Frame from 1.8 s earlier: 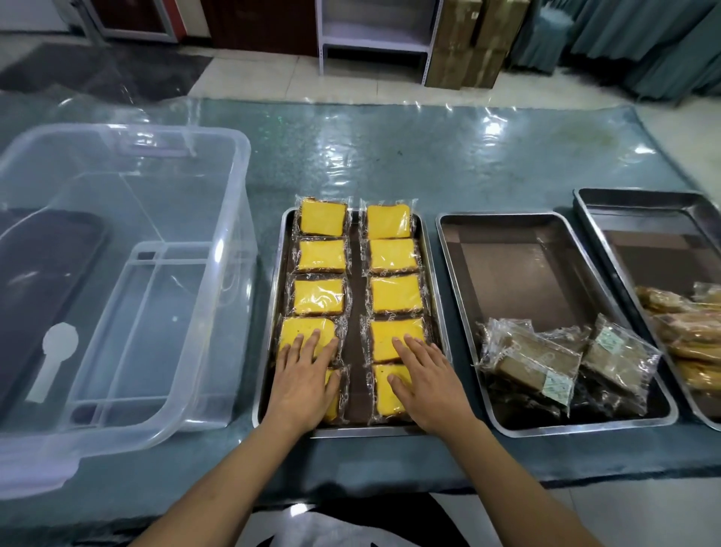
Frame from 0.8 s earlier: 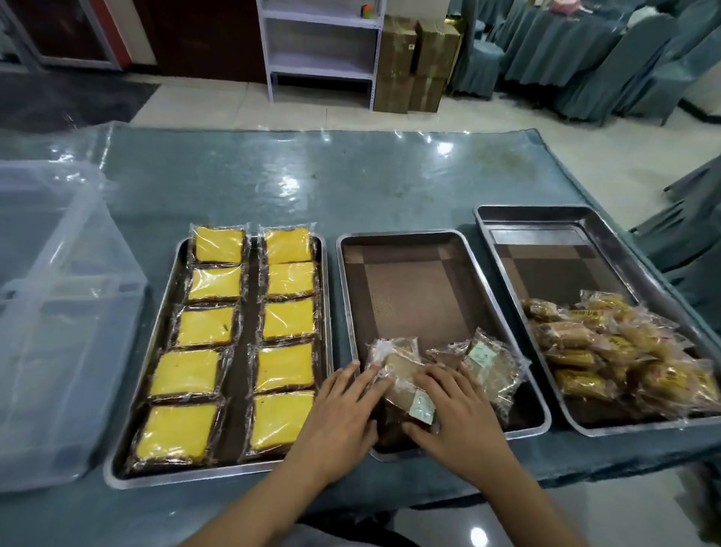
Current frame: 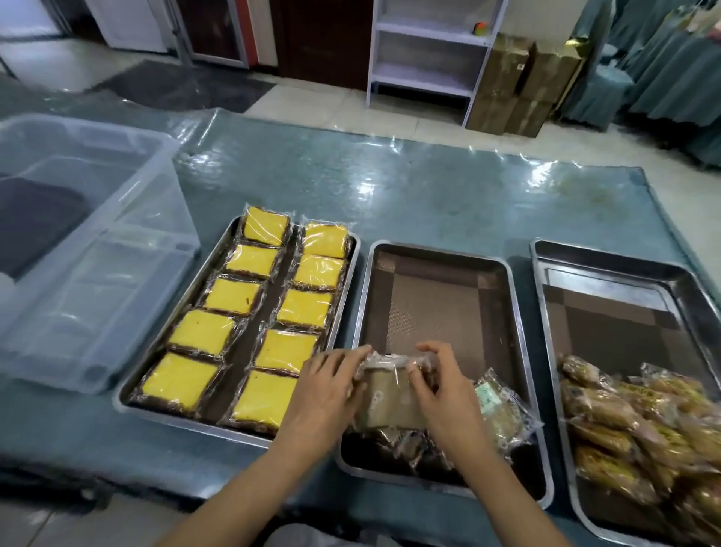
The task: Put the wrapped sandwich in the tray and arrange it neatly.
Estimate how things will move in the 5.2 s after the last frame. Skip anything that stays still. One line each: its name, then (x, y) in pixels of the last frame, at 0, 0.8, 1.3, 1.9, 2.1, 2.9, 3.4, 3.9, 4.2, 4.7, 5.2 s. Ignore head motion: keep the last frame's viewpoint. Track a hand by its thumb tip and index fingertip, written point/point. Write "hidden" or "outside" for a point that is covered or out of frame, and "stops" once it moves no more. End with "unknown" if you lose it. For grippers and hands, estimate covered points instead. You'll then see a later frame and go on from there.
wrapped brown sandwich: (391, 396) (395, 358) (406, 334) (405, 293) (406, 292) (406, 268) (408, 260) stops
left hand: (361, 389)/(366, 351) (392, 382)/(384, 360) (405, 357)/(391, 351) (409, 322)/(393, 305) (409, 321)/(392, 301) (410, 300)/(394, 277) (411, 293)/(397, 270) (410, 285)/(396, 264) (410, 287)/(396, 265) (401, 313)/(402, 292) (378, 351)/(387, 328)
right hand: (409, 366)/(416, 352) (407, 382)/(409, 378) (413, 352)/(418, 354) (416, 323)/(421, 309) (420, 325)/(421, 319) (418, 311)/(422, 295) (415, 306)/(423, 285) (416, 294)/(423, 275) (417, 294)/(424, 275) (424, 298)/(426, 283) (416, 327)/(414, 312)

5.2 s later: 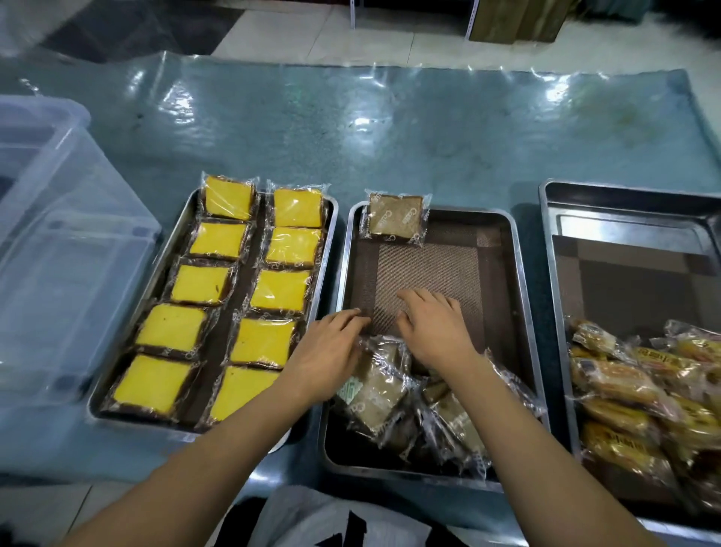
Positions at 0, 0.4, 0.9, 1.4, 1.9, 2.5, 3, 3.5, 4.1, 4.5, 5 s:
wrapped brown sandwich: (373, 391) (371, 393) (367, 370) (375, 350) (373, 353) (379, 330) (393, 304) (440, 290) (464, 261) (463, 247) (467, 232)
left hand: (358, 340)/(368, 313) (330, 405)/(361, 361) (348, 393)/(354, 365) (350, 357)/(352, 323) (349, 383)/(356, 353) (369, 357)/(365, 328) (384, 331)/(374, 307) (429, 325)/(423, 300) (451, 296)/(439, 274) (449, 286)/(440, 264) (450, 276)/(444, 247)
right hand: (401, 309)/(399, 290) (381, 343)/(375, 326) (361, 384)/(370, 371) (392, 371)/(392, 354) (390, 350)/(392, 324) (385, 346)/(392, 343) (399, 333)/(403, 318) (449, 311)/(453, 299) (466, 301)/(475, 280) (461, 290)/(480, 262) (460, 281)/(480, 253)

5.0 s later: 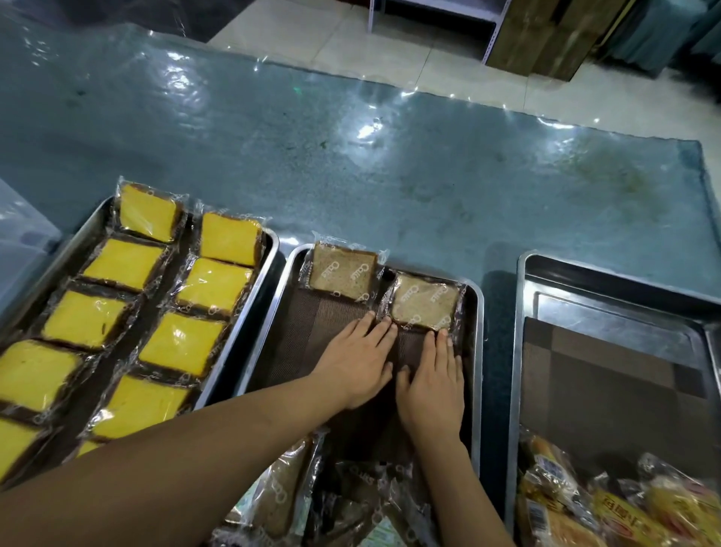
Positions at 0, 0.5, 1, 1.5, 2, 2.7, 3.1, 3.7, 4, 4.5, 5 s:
wrapped brown sandwich: (276, 488) (276, 488) (276, 488) (276, 488) (279, 468) (280, 454) (267, 431) (256, 410) (262, 403) (290, 390) (307, 371)
left hand: (393, 357)/(395, 317) (399, 348)/(395, 311) (361, 373)/(370, 338) (290, 433)/(308, 390) outside/(267, 477) (234, 501)/(258, 463) (222, 450)/(241, 416) (201, 475)/(219, 418) (215, 482)/(232, 423) (245, 449)/(264, 391) (273, 418)/(288, 365)
right hand: (406, 363)/(436, 330) (411, 344)/(436, 315) (396, 358)/(413, 329) (344, 401)/(350, 370) (293, 454)/(290, 436) (290, 487)/(295, 445) (284, 447)/(291, 443) (279, 445)/(274, 403) (276, 446)/(278, 400) (301, 438)/(306, 393) (320, 421)/(327, 373)

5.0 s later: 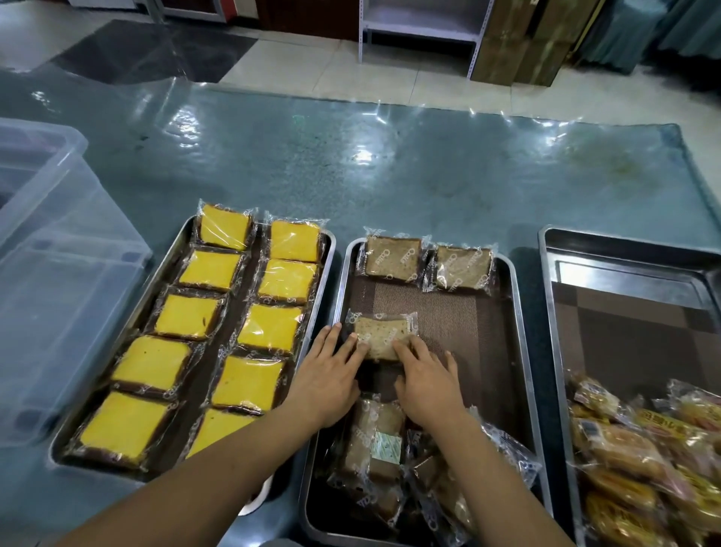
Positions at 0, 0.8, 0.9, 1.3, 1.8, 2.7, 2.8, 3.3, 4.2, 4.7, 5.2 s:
wrapped brown sandwich: (381, 336) (385, 304) stops
wrapped brown sandwich: (496, 462) (496, 462) (496, 462) (496, 462) (496, 462) (496, 462) (496, 462) (484, 502) (406, 462) (389, 437) (382, 422)
left hand: (361, 373)/(366, 331) (365, 335)/(368, 299) (366, 333)/(368, 298) (368, 330)/(369, 294) (370, 332)/(370, 294) (406, 458)/(429, 413) (422, 481)/(448, 435) outside/(473, 485) (379, 456)/(384, 411) (361, 443)/(361, 385) (360, 429)/(364, 415)
right hand: (398, 374)/(397, 337) (398, 341)/(399, 304) (399, 338)/(400, 302) (399, 335)/(400, 299) (402, 330)/(403, 298) (462, 385)/(455, 354) (478, 400)/(470, 367) (509, 461)/(497, 431) (441, 434)/(435, 428) (419, 413)/(429, 367) (402, 414)/(394, 403)

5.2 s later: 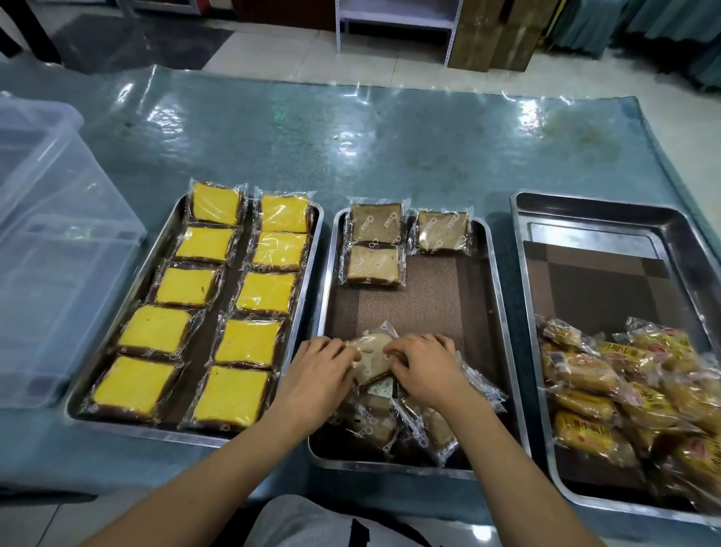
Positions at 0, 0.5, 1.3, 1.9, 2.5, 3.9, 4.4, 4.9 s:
wrapped brown sandwich: (373, 355) (400, 330) (444, 298) (442, 270) stops
wrapped brown sandwich: (372, 397) (372, 397) (372, 397) (372, 397) (372, 397) (367, 373) (360, 354) (314, 345)
left hand: (354, 367)/(357, 358) (389, 357)/(385, 342) (427, 323)/(428, 294) (425, 295)/(424, 267) (399, 304)/(400, 280) (338, 427)/(365, 393) (348, 370)/(356, 341) (301, 359)/(282, 317)
right hand: (391, 355)/(384, 348) (419, 338)/(417, 334) (449, 314)/(458, 298) (445, 290)/(454, 272) (421, 298)/(422, 279) (401, 380)/(395, 365) (398, 366)/(394, 340) (340, 389)/(326, 351)

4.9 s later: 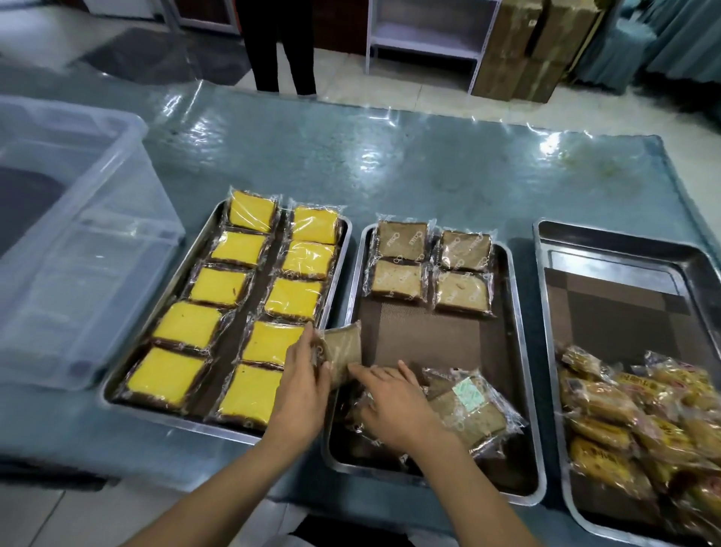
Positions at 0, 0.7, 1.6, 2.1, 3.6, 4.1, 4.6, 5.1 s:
wrapped brown sandwich: (341, 351) (348, 336) (379, 311) (391, 314) stops
wrapped brown sandwich: (471, 412) (471, 412) (471, 412) (471, 412) (471, 412) (465, 413) (465, 415) (473, 431)
left hand: (328, 363)/(313, 321) (333, 384)/(332, 343) (365, 341)/(367, 306) (370, 344)/(376, 308) (408, 419)/(428, 376) (418, 448)/(443, 393) (431, 457)/(450, 403) (439, 433)/(439, 368)
right hand: (361, 396)/(349, 358) (363, 383)/(357, 341) (391, 349)/(394, 321) (402, 345)/(409, 318) (451, 372)/(451, 340) (506, 432)/(488, 382) (495, 430)/(490, 391) (496, 402)/(508, 390)

